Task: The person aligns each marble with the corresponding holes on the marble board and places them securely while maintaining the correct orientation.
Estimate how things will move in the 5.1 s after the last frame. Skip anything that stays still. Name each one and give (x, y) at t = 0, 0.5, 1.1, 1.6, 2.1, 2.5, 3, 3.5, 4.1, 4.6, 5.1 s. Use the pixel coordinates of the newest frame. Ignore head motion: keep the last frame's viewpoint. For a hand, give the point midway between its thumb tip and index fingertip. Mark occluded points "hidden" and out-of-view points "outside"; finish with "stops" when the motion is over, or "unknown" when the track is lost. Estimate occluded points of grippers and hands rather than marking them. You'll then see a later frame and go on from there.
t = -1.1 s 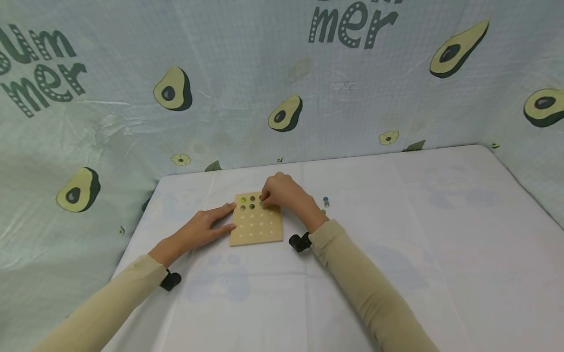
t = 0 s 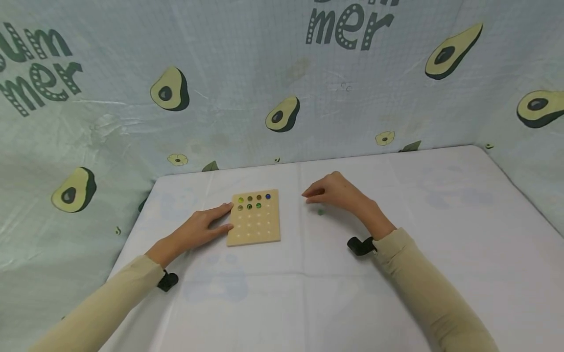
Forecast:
blue-green glass marble: (323, 199) (323, 199) (323, 199) (320, 192) (313, 191) (312, 192) (310, 195) (302, 196) (293, 198) (285, 201) (280, 201)
right hand: (301, 200) (321, 198) (319, 200) (319, 194) (312, 194) (311, 195) (308, 198) (300, 199) (290, 201) (283, 202) (278, 204)

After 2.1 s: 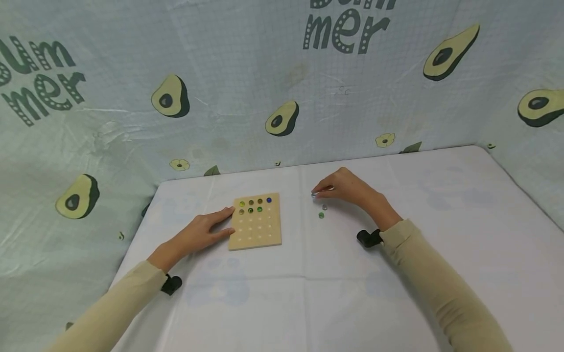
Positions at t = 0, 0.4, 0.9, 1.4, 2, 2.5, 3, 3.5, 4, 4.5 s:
blue-green glass marble: (313, 194) (313, 195) (310, 198) (302, 200) (293, 201) (286, 204) (281, 205) (275, 204) (271, 204) (268, 206)
right hand: (312, 197) (311, 198) (308, 201) (300, 202) (290, 205) (283, 206) (278, 207) (273, 207) (268, 207) (264, 206)

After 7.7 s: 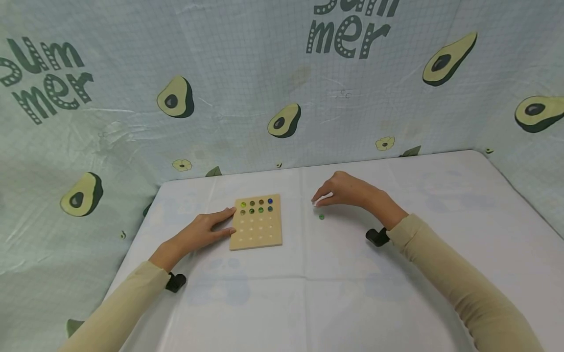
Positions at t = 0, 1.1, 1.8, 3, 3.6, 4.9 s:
clear glass marble: (315, 204) (296, 206) (278, 209) (245, 217) stops
right hand: (312, 205) (293, 209) (275, 212) (242, 219) (235, 221) (319, 217)

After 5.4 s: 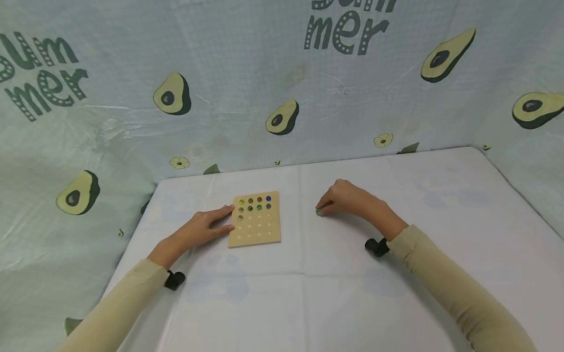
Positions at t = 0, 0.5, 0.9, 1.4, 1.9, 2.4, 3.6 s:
green glass marble: (318, 211) (311, 205) (302, 205) (289, 206) (277, 209) (272, 212) (250, 215)
right hand: (315, 213) (308, 208) (299, 207) (287, 209) (274, 212) (269, 216) (246, 217)

